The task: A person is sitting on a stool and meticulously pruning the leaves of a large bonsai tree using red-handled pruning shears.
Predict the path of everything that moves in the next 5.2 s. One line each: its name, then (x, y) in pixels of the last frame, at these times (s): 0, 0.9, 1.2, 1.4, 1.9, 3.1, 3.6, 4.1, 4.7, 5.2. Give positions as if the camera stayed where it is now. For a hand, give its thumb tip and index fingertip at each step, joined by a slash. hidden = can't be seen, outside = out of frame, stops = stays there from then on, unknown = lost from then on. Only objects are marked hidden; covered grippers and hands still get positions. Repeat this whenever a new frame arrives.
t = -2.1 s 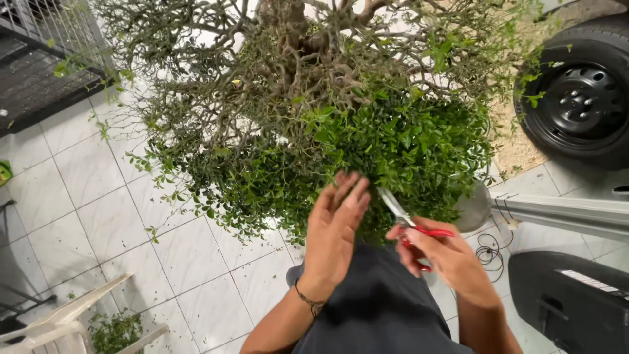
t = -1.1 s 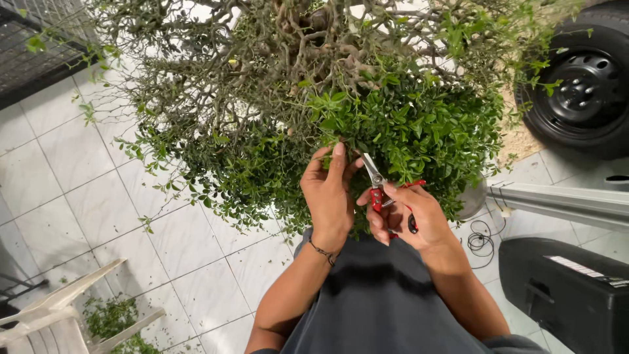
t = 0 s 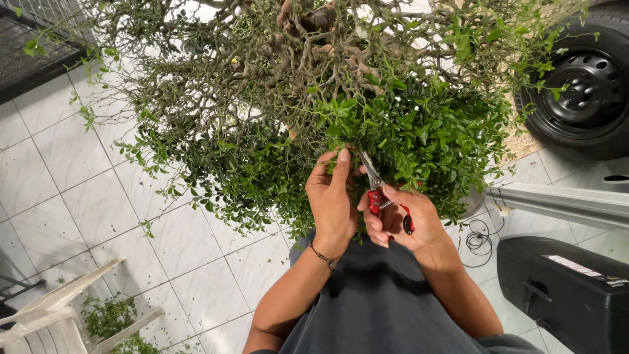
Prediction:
red-handled pruning shears: (377, 187) (379, 185) (381, 186) (380, 182) (382, 186) (383, 180) stops
left hand: (347, 154)/(348, 155) (346, 153)/(345, 153) (344, 154)/(340, 154) (346, 156)/(343, 154) (348, 158)/(349, 157) (352, 160)/(354, 159) (350, 161)/(353, 159) (352, 162)/(354, 159) stops
right hand: (387, 188)/(365, 210) (390, 186)/(364, 210) (393, 188)/(368, 208) (391, 182)/(367, 202) (389, 186)/(371, 212) (386, 180)/(375, 203) (387, 177)/(384, 199) (389, 186)/(379, 209) (392, 184)/(383, 213) (385, 182)/(384, 217)

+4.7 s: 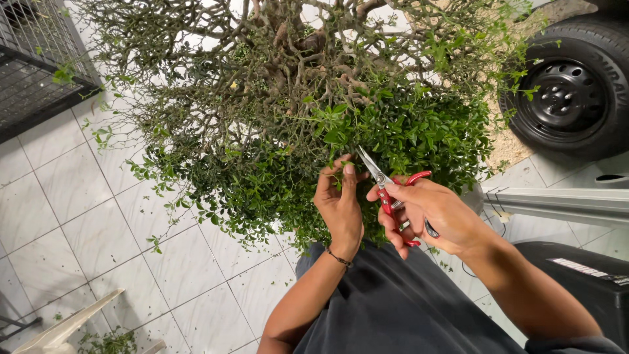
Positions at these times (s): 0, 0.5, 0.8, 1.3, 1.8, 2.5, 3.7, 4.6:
red-handled pruning shears: (384, 183) (381, 180) (386, 178) (407, 207) (388, 185) (384, 183) stops
left hand: (348, 168)/(348, 164) (352, 168)/(350, 160) (349, 169)/(347, 159) (353, 159)/(350, 155) (350, 155)/(350, 150) (340, 152)/(343, 156) (339, 153)/(342, 155) (341, 158)/(341, 163)
right hand: (385, 182)/(380, 210) (379, 180)/(381, 213) (385, 179)/(379, 198) (403, 225)/(407, 216) (394, 188)/(372, 198) (395, 186)/(366, 194) (391, 183)/(372, 203) (388, 189)/(367, 199)

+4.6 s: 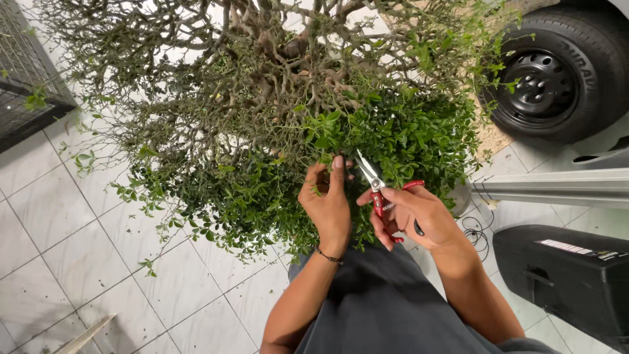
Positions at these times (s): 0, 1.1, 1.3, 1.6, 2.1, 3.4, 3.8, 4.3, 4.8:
red-handled pruning shears: (378, 187) (376, 186) (373, 182) (379, 188) (377, 185) (385, 188) (394, 192) (399, 195) (389, 186)
left hand: (335, 163)/(336, 168) (337, 165)/(339, 163) (336, 165)/(338, 163) (335, 166)/(338, 162) (336, 165)/(338, 161) (344, 165)/(342, 162) (349, 171)/(349, 171) (349, 172)/(364, 163) (347, 172)/(352, 157)
right hand: (385, 191)/(364, 202) (383, 187)/(362, 203) (378, 178)/(369, 208) (387, 189)/(364, 208) (385, 184)/(361, 198) (383, 192)/(368, 207) (389, 200)/(394, 218) (398, 207)/(406, 214) (387, 192)/(398, 212)

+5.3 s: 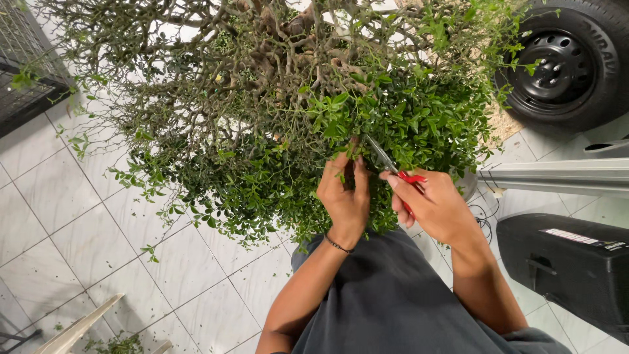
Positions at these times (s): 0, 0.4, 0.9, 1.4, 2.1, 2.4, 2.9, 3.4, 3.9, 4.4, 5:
left hand: (356, 161)/(352, 146) (359, 159)/(362, 142) stops
right hand: (390, 181)/(394, 210) (389, 179)/(385, 212) (383, 175)/(389, 216) (389, 187)/(389, 215) (389, 179)/(387, 199) (392, 180)/(391, 201) (392, 180)/(391, 200) (394, 182)/(397, 206) (390, 176)/(389, 200) stops

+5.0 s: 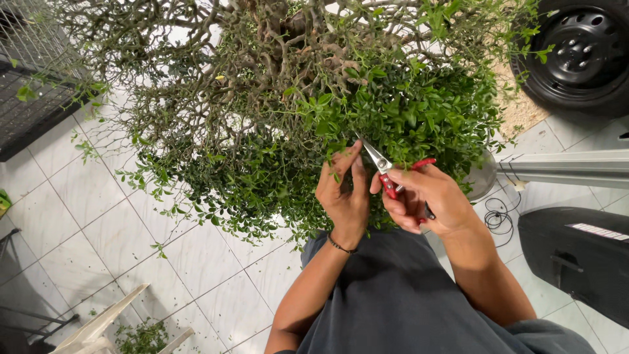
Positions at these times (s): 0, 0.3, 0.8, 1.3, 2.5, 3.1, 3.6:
red-handled pruning shears: (385, 168) (385, 182) (379, 178) (378, 177) (426, 213) (378, 188) (380, 187)
left hand: (358, 159)/(356, 143) (351, 171)/(344, 158) (339, 173)/(329, 146) (340, 174)/(332, 147) unknown
right hand: (388, 169)/(387, 197) (395, 185)/(387, 219) (386, 177)/(387, 218) (387, 176)/(390, 213) (424, 222)/(402, 210) (384, 187)/(375, 211) (389, 187)/(368, 205)

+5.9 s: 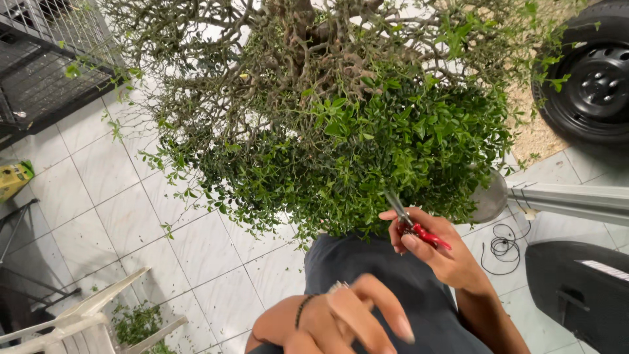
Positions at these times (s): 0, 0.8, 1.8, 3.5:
red-handled pruning shears: (410, 223) (486, 155) (519, 204) (563, 194)
left hand: outside (373, 167)/(383, 144) (382, 179)/(414, 159) (311, 336)/(305, 324)
right hand: (405, 238)/(382, 218) (492, 163)/(500, 127) (510, 194)/(521, 180) (524, 190)/(540, 183)

